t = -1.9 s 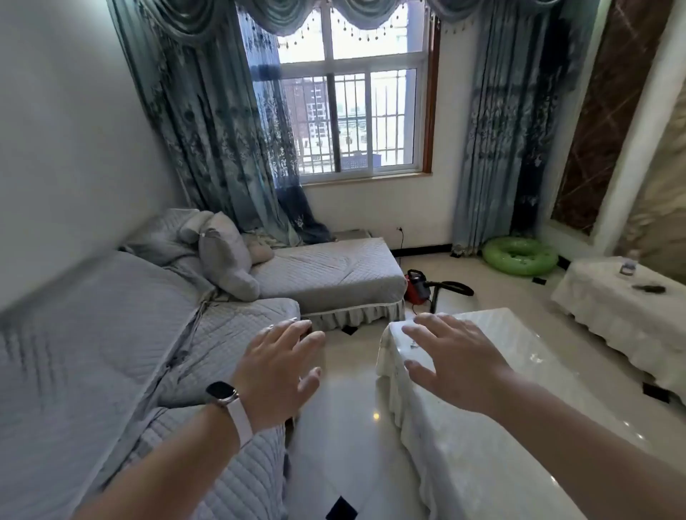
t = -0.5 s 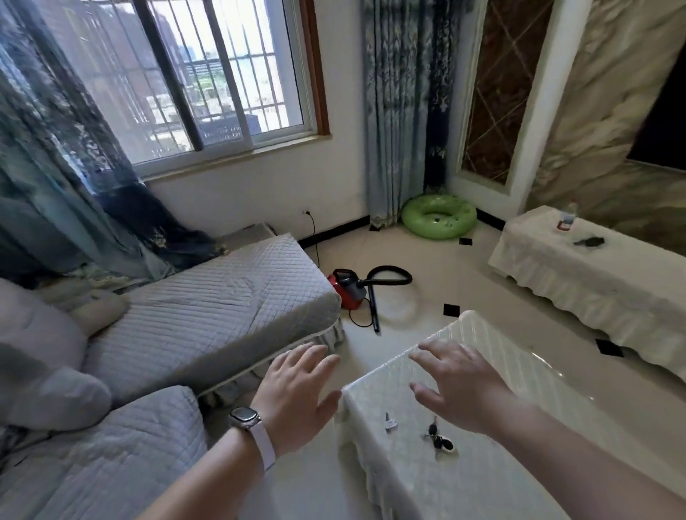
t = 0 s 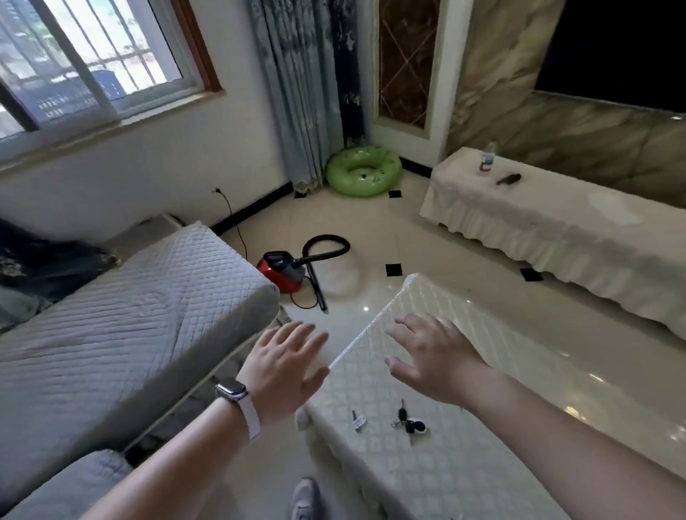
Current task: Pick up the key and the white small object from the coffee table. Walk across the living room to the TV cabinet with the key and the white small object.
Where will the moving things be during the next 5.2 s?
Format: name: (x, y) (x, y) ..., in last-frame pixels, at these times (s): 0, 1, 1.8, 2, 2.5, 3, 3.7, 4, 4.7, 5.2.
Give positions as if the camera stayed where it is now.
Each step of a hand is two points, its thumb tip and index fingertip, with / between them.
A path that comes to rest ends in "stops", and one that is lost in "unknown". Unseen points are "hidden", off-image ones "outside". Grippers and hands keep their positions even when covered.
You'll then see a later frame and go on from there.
bunch of black keys: (409, 422) (409, 422) (404, 419) (402, 422) (420, 395) (513, 500) hidden hidden hidden hidden
small key with white tag: (358, 421) (358, 421) (364, 422) (365, 413) (389, 373) (471, 415) hidden hidden hidden hidden
left hand: (328, 369)/(324, 336) (354, 413)/(358, 398) (361, 422)/(360, 423) (367, 413)/(364, 414) (393, 375)/(384, 377) (477, 419)/(463, 420) unknown
right hand: (388, 358)/(388, 330) (398, 420)/(407, 414) (406, 426)/(408, 428) (407, 423)/(409, 427) (424, 397)/(425, 400) (553, 510)/(536, 512) unknown

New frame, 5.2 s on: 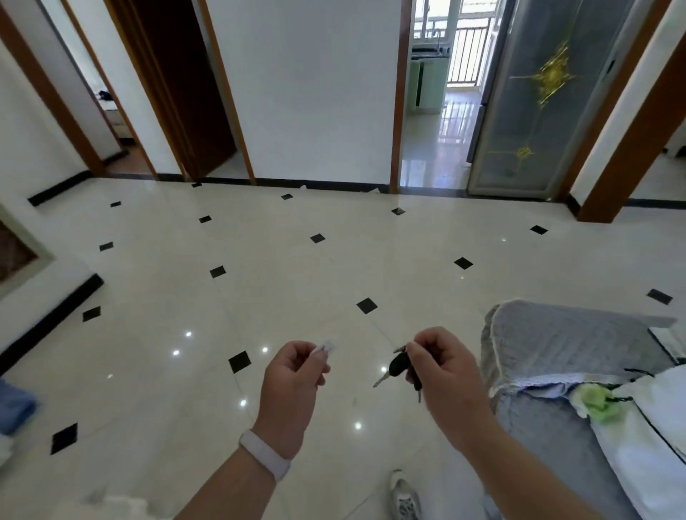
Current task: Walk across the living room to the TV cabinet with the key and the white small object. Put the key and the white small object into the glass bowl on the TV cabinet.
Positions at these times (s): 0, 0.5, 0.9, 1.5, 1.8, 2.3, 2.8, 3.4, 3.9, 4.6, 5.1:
bunch of black keys: (402, 366) (331, 224) (230, 212) (73, 192) (27, 202) outside outside outside outside outside outside
small key with white tag: (325, 350) (281, 246) (184, 242) (23, 221) outside outside outside outside outside outside outside
left hand: (325, 350)/(323, 358) (276, 247)/(278, 253) (185, 240)/(188, 251) (20, 225)/(25, 226) outside outside outside outside outside outside outside
right hand: (411, 350)/(409, 357) (334, 216)/(337, 220) (230, 203)/(233, 205) (76, 189)/(73, 185) (29, 197)/(29, 196) outside outside outside outside outside outside

